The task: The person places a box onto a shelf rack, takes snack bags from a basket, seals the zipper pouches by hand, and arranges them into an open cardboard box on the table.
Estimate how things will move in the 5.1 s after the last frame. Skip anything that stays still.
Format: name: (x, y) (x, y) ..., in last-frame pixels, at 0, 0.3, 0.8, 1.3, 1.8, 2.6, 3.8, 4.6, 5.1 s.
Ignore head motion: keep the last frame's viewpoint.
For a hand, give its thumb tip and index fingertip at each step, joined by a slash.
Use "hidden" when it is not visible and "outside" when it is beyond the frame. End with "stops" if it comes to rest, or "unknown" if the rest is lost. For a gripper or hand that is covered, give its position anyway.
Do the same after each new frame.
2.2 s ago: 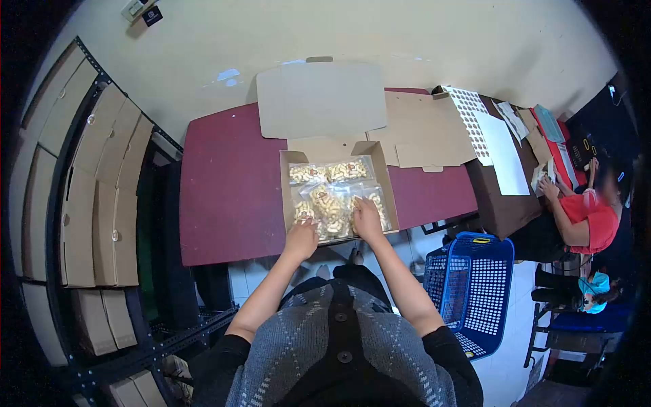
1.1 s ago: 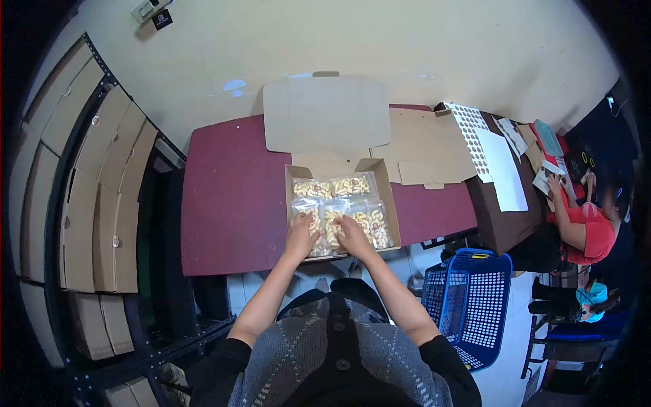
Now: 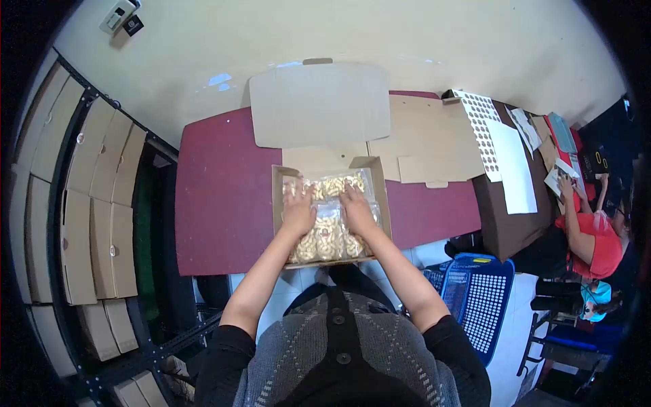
clear snack pouch: (358, 236) (358, 236) (358, 236) (367, 223) stops
left hand: (314, 206)/(312, 187) (312, 197)/(312, 179) (314, 219)/(305, 204) (330, 231)/(319, 209) (341, 234)/(332, 213) (313, 244)/(321, 224) (312, 258)/(308, 231) (308, 252)/(306, 229) (300, 252)/(302, 234)
right hand: (343, 208)/(341, 193) (349, 194)/(338, 173) (335, 218)/(329, 196) (345, 232)/(339, 210) (355, 228)/(355, 208) (333, 248)/(337, 224) (320, 239)/(319, 229) (325, 236)/(325, 221) (329, 228)/(331, 208)

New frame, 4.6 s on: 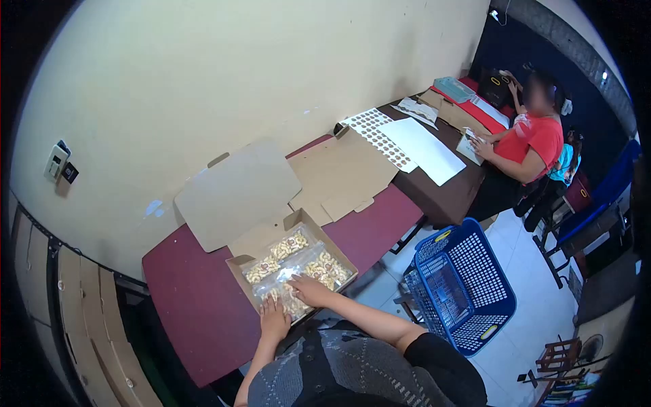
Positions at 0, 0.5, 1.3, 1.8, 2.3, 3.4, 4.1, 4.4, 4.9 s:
left hand: (289, 314)/(278, 297) (282, 316)/(275, 302) (286, 318)/(276, 303) (286, 306)/(274, 296) (276, 296)/(269, 288) (313, 300)/(304, 277) stops
right hand: (295, 295)/(289, 283) (294, 286)/(287, 271) (301, 297)/(290, 282) (298, 294)/(290, 276) (293, 266)/(293, 259) (318, 271)/(319, 252) (317, 271)/(316, 261) (320, 270)/(317, 261) (319, 273)/(323, 251)

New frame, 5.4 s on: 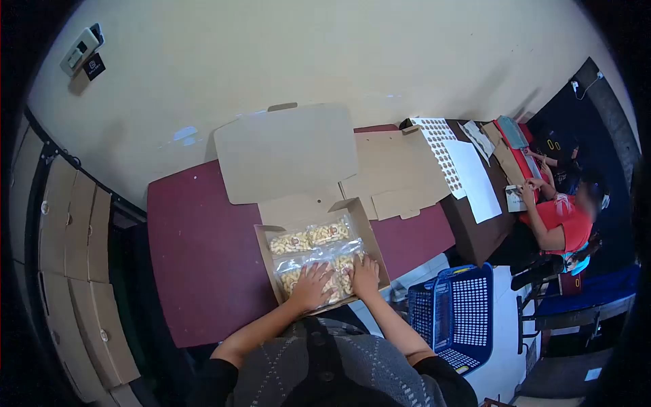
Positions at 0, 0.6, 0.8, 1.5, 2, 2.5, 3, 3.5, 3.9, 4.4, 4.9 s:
left hand: (335, 290)/(332, 271) (342, 287)/(337, 268) (343, 287)/(338, 269) (342, 288)/(336, 269) (343, 296)/(343, 276) (329, 267)/(327, 251) (293, 251)/(296, 242) (296, 252)/(294, 246) (294, 239)/(291, 243) (290, 274)/(291, 255) (307, 302)/(309, 273)
right hand: (349, 271)/(357, 254) (347, 275)/(346, 259) (347, 275)/(346, 259) (350, 274)/(346, 260) (351, 269)/(347, 258) (338, 243)/(331, 228) (318, 240)/(313, 230) (316, 238)/(312, 229) (294, 271)/(299, 269) (323, 282)/(326, 276) (326, 283)/(338, 263)

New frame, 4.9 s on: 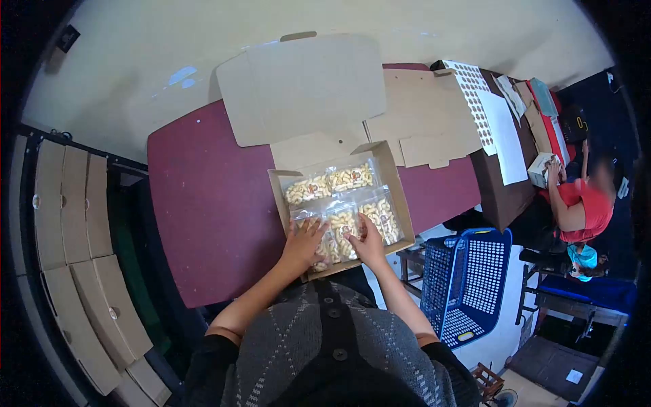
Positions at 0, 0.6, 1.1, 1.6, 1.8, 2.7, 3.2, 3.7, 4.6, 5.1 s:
left hand: (325, 258)/(327, 226) (332, 255)/(329, 237) (358, 252)/(357, 224) (362, 258)/(354, 225) (363, 260)/(358, 229) (325, 215)/(312, 191) (324, 260)/(317, 227) (355, 249)/(345, 229) (324, 256)/(323, 243) (328, 251)/(322, 231)
right hand: (345, 236)/(359, 214) (396, 213)/(408, 193) (375, 220)/(386, 202) (368, 226)/(381, 206) (369, 225)/(381, 206) (344, 197)/(347, 174) (336, 233)/(336, 214) (365, 238)/(361, 222) (352, 249)/(341, 234) (349, 237)/(345, 214)

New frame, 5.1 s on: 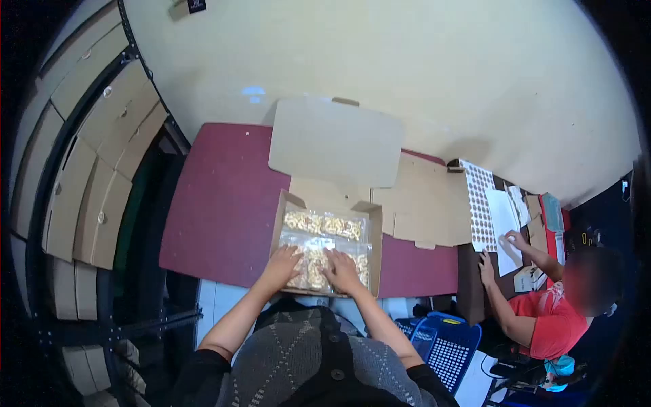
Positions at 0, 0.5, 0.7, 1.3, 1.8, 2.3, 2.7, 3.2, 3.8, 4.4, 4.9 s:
left hand: (300, 273)/(302, 254) (304, 272)/(305, 253) (310, 252)/(310, 233) (319, 235)/(318, 223) (295, 274)/(299, 250) (301, 273)/(302, 251) (319, 280)/(327, 263) (313, 237)/(315, 226) (309, 258)/(307, 234) (311, 252)/(309, 232) (315, 235)/(316, 222)
right hand: (323, 269)/(327, 250) (307, 268)/(314, 251) (336, 248)/(335, 244) (335, 237)/(333, 220) (311, 267)/(319, 251) (310, 266)/(319, 251) (341, 271)/(349, 258) (328, 240)/(332, 224) (336, 257)/(350, 243) (342, 254)/(352, 241) (335, 239)/(336, 222)

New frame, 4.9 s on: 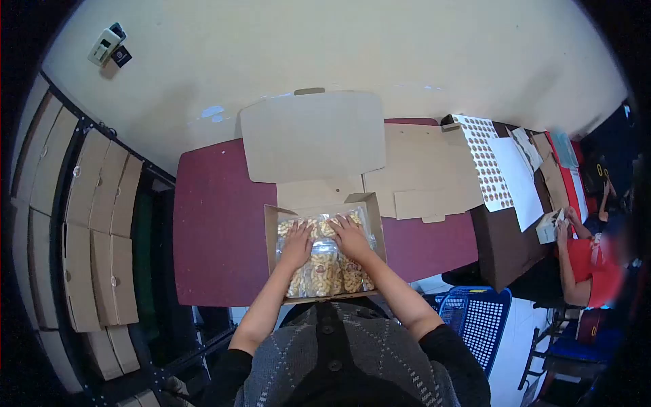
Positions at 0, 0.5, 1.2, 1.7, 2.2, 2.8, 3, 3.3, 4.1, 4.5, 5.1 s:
open cardboard box: (323, 246) (323, 246) (323, 246) (323, 246) (328, 248) (325, 247) (326, 248) (327, 249) (325, 244) (323, 235) (324, 224)
clear snack pouch: (297, 228) (297, 227) (297, 227) (298, 230) (295, 227) (295, 227) (295, 227) (295, 227) (295, 227) (295, 227) (294, 210)
clear snack pouch: (340, 223) (338, 223) (338, 223) (340, 225) (334, 222) (334, 222) (334, 222) (334, 222) (334, 222) (334, 222) (336, 202)
left hand: (312, 240)/(311, 226) (320, 282)/(316, 259) (324, 277)/(319, 256) (315, 241)/(308, 223) (280, 257)/(276, 248) (258, 212)/(267, 206) (270, 199)/(276, 195) (270, 185)/(271, 183) (270, 175)/(266, 173) (250, 166)/(245, 160) (296, 230)/(288, 208)
right hand: (334, 238)/(330, 221) (341, 243)/(335, 234) (341, 273)/(334, 246) (342, 234)/(334, 221) (371, 239)/(376, 226) (375, 185)/(368, 183) (365, 187)/(361, 183) (363, 189)/(372, 180) (375, 159)/(376, 161) (382, 145)/(386, 141) (358, 219)/(360, 194)

